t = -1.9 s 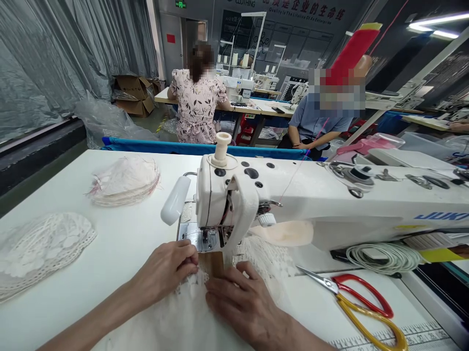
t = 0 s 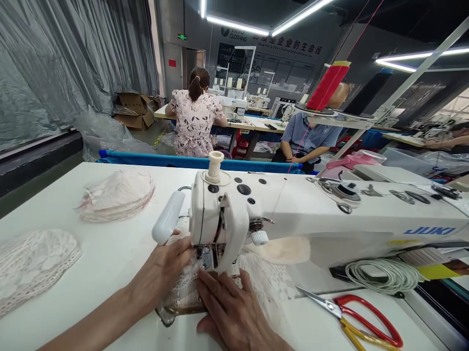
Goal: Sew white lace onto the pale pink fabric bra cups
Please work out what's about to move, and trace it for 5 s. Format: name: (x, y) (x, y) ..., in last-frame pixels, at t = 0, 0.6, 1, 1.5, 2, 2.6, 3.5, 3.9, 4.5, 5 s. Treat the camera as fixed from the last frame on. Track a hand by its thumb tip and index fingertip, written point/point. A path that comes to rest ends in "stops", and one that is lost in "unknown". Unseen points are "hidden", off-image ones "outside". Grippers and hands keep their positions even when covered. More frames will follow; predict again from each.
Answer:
white lace bra cup: (186, 278) (185, 263) (186, 264) (183, 268) (185, 264) (183, 261) (183, 265) (178, 262) (183, 264) (184, 269)
left hand: (186, 260)/(195, 269) (191, 285)/(197, 281) (181, 284)/(176, 306) (177, 283)/(177, 296) (175, 284)/(175, 300) (171, 277)/(175, 295) (169, 271)/(176, 282) (181, 282)/(177, 283) (179, 273)/(177, 283) (173, 278)/(179, 287)
right hand: (193, 324)/(198, 285) (198, 313)/(200, 286) (199, 317)/(200, 288) (198, 316)/(198, 288) (198, 320)/(194, 286) (196, 320)/(193, 286) (201, 313)/(198, 284) (191, 276)/(189, 280) (192, 282)/(190, 274) (204, 286)/(195, 292)

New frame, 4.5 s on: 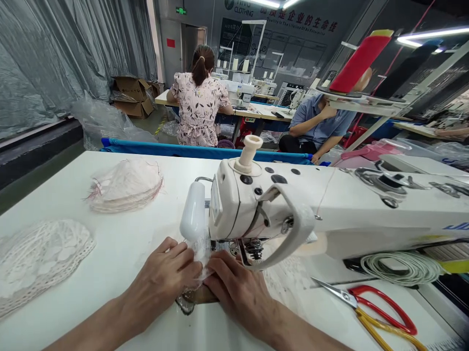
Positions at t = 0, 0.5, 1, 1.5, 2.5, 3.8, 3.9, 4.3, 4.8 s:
white lace bra cup: (200, 255) (201, 261) (203, 260) (202, 249) (201, 247) (206, 255) (208, 257) (207, 259) (208, 262)
left hand: (197, 264)/(195, 275) (192, 270)/(198, 279) (196, 278)/(203, 285) (205, 289)/(212, 277) (205, 283)/(210, 275) (224, 293)/(219, 265) (220, 284)/(218, 262) (225, 306)/(217, 288) (213, 283)/(208, 293)
right hand: (211, 274)/(208, 266) (224, 278)/(214, 283) (226, 280)/(222, 289) (229, 303)/(229, 285) (227, 292)/(220, 270) (220, 277)/(222, 252) (220, 276)/(221, 250) (220, 297)/(232, 290) (219, 302)/(228, 288)

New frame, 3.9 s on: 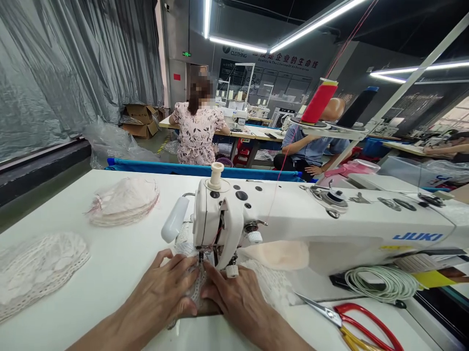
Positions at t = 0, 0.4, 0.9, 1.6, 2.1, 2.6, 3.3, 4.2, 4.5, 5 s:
white lace bra cup: (192, 268) (191, 270) (192, 273) (192, 268) (190, 260) (191, 261) (199, 338) (192, 281) (192, 263) (193, 264)
left hand: (201, 294)/(201, 274) (205, 317)/(199, 300) (194, 293)/(190, 305) (201, 300)/(205, 289) (202, 290)/(208, 276) (202, 291)/(204, 277) outside/(200, 337) (190, 267)/(204, 263) (194, 279)/(207, 274) (191, 277)/(202, 279)
right hand: (203, 289)/(206, 262) (200, 307)/(213, 302) (198, 311)/(209, 300) (200, 305)/(208, 296) (205, 292)/(209, 285) (205, 290)/(207, 278) (204, 300)/(204, 273) (203, 301)/(208, 282) (211, 283)/(206, 279) (218, 277)/(218, 291)

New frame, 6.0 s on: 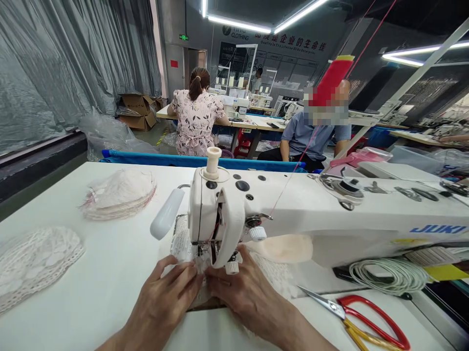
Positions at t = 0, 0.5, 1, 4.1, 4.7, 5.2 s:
white lace bra cup: (191, 257) (189, 252) (189, 256) outside hidden hidden
left hand: (192, 278)/(204, 276) (191, 272)/(203, 263) (183, 285)/(201, 278) outside unknown
right hand: (217, 278)/(221, 293) (207, 279)/(209, 275) (214, 278)/(219, 287) unknown

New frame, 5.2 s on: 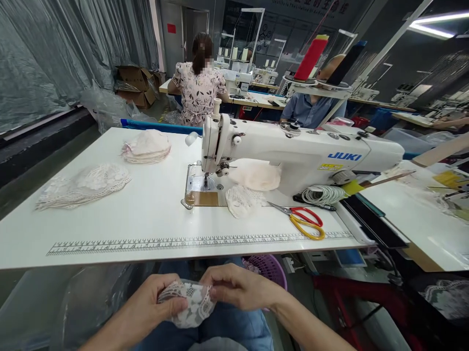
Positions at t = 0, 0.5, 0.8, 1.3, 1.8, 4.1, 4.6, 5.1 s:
white lace bra cup: (188, 302) (186, 295) (174, 269) (177, 208) (188, 188) (186, 173) stops
left hand: (194, 295)/(176, 305) (190, 283)/(187, 290) (180, 248)/(174, 257) (194, 195)/(188, 193) unknown
right hand: (207, 300)/(202, 300) (204, 295)/(199, 285) (197, 257)/(196, 256) (215, 194)/(207, 196) (210, 198)/(204, 196) unknown

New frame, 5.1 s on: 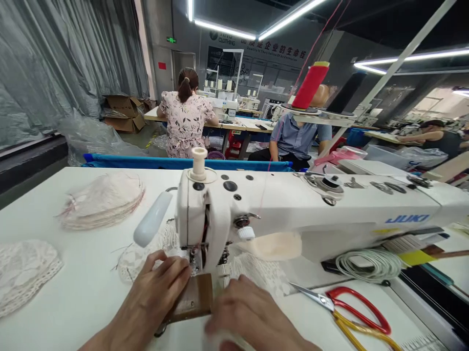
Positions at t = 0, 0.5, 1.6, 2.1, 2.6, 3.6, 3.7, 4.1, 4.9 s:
white lace bra cup: (149, 255) (151, 253) (143, 252) (198, 330) hidden hidden hidden hidden hidden
left hand: (177, 275)/(196, 271) (184, 278)/(195, 271) (169, 262)/(188, 249) unknown
right hand: (217, 323)/(208, 306) (202, 296)/(193, 282) (180, 335)/(190, 316) (259, 330)/(259, 338) unknown

